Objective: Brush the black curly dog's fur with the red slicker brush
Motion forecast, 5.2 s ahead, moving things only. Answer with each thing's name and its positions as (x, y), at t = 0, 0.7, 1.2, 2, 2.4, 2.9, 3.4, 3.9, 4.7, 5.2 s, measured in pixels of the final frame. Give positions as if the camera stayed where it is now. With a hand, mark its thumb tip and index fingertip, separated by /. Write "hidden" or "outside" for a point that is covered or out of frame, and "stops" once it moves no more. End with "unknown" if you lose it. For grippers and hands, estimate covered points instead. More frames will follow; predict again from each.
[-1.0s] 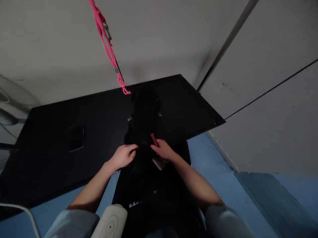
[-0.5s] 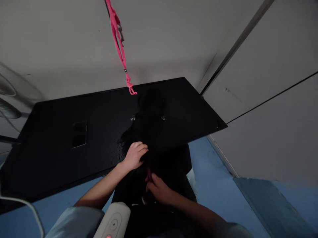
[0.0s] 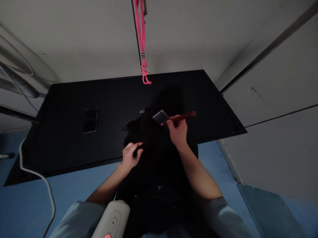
red slicker brush: (170, 118) (158, 133) (157, 138) (159, 132) (157, 132) (150, 132) (155, 122) (163, 122) (161, 132) (155, 136)
left hand: (141, 150)/(142, 147) (140, 151)/(143, 151) (142, 149)/(142, 144) (140, 147)/(139, 136) (140, 149)/(139, 137) (144, 155)/(146, 154) (150, 158)/(152, 157) (150, 155)/(152, 153) (141, 152)/(140, 148) (141, 151)/(138, 137)
right hand: (162, 124)/(164, 122) (156, 132)/(158, 130) (162, 130)/(163, 129) (160, 130)/(161, 128) (157, 130)/(159, 129) (152, 126)/(154, 126) (154, 120)/(157, 120) (158, 123)/(161, 123) (163, 128)/(165, 127) (159, 128)/(161, 127)

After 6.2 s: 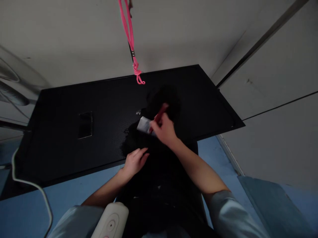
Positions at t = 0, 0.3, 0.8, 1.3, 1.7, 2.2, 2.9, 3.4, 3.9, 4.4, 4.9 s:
red slicker brush: (152, 122) (146, 130) (148, 125) (151, 120) (157, 134) (157, 137) (172, 129) (151, 130) (156, 129) (168, 137) (166, 116)
left hand: (146, 154)/(147, 150) (145, 156)/(146, 154) (146, 156)/(148, 154) (146, 155)/(148, 154) (145, 155)/(147, 153) (143, 154)/(145, 153) (144, 156)/(146, 154) (163, 157)/(164, 158) (165, 157)/(166, 157) (156, 147)/(157, 140) (158, 156)/(160, 154)
right hand: (152, 122)/(154, 119) (146, 125)/(150, 123) (145, 124)/(148, 123) (148, 121)/(151, 119) (160, 128)/(162, 126) (162, 129)/(164, 127) (169, 127)/(171, 126) (153, 121)/(155, 120) (156, 124)/(158, 120) (170, 132)/(171, 132) (164, 117)/(166, 113)

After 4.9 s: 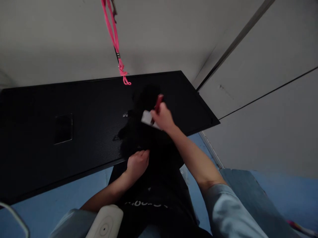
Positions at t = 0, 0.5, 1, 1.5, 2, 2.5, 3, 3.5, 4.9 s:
red slicker brush: (153, 115) (153, 110) (155, 134) (162, 134) (171, 134) (188, 141) (175, 153) (201, 134) (167, 129)
black curly dog: (143, 124) (144, 123) (146, 121) (149, 127) (151, 125) stops
left hand: (147, 154)/(148, 153) (150, 153)/(152, 153) (144, 151)/(146, 147) (147, 142)/(141, 138) (155, 153)/(146, 144) (158, 153)/(151, 141) (162, 156)/(155, 140) (161, 153)/(157, 143) (164, 154)/(167, 149)
right hand: (151, 115)/(154, 112) (147, 114)/(150, 110) (158, 129)/(160, 127) unknown

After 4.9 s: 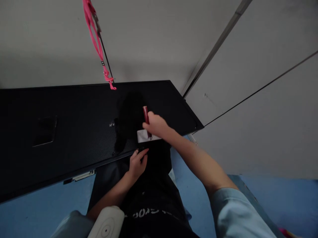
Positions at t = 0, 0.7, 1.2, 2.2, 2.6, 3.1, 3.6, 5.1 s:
red slicker brush: (148, 129) (159, 118) (150, 135) (173, 135) (171, 135) (177, 125) (160, 132) (155, 120)
left hand: (146, 154)/(149, 150) (146, 154)/(149, 151) (148, 150)/(143, 142) (154, 150)/(147, 138) (155, 149)/(150, 136) (155, 147)/(150, 134) (154, 148)/(148, 136) (150, 151)/(154, 150)
right hand: (145, 123)/(148, 119) (155, 117)/(159, 113) (155, 121)/(159, 117) (172, 131)/(176, 130) (171, 131)/(175, 130) (175, 123)/(179, 123) (167, 118)/(171, 116) (159, 112)/(163, 110)

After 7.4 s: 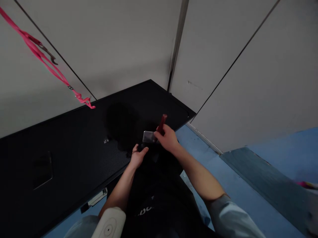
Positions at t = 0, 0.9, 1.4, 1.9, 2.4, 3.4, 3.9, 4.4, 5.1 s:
red slicker brush: (156, 132) (152, 138) (158, 128) (159, 114) (141, 117) (134, 128) (128, 108) (124, 143) (139, 143)
black curly dog: (129, 132) (130, 132) (130, 132) (131, 131) (129, 133) (129, 132) (129, 132) (128, 135) (124, 139)
left hand: (148, 147)/(144, 144) (148, 149)/(145, 144) (141, 145)/(140, 145) (142, 146)/(142, 145) (149, 155)/(148, 151) (148, 157)/(150, 150) (143, 161)/(146, 158) (132, 171)/(136, 170) (121, 163)/(123, 158)
right hand: (157, 133)/(158, 132) (158, 132)/(158, 130) (159, 127)/(160, 124) (154, 121)/(156, 120) (139, 118)/(142, 116) (136, 123)/(137, 120) (131, 120)/(133, 117) (122, 131)/(124, 127) (133, 138)/(135, 140)

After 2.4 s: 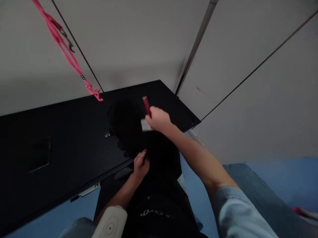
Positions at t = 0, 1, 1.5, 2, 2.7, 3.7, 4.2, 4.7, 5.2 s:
red slicker brush: (148, 118) (139, 127) (136, 107) (126, 141) (141, 143) (126, 142) (135, 135) (144, 125) (140, 133)
black curly dog: (132, 131) (132, 130) (132, 131) (130, 133) (126, 137) (128, 133) stops
left hand: (149, 156)/(148, 153) (147, 159)/(150, 152) (142, 162)/(146, 159) (129, 170)/(133, 170) (119, 161)/(122, 156) (138, 169)/(143, 160) (140, 169)/(144, 161) (142, 168)/(146, 162) (142, 168)/(145, 166)
right hand: (146, 119)/(149, 117) (141, 123)/(143, 120) (138, 119)/(139, 116) (126, 129)/(129, 125) (136, 138)/(137, 140) (128, 131)/(131, 128) (135, 135)/(138, 132) (140, 128)/(143, 126) (136, 134)/(140, 130)

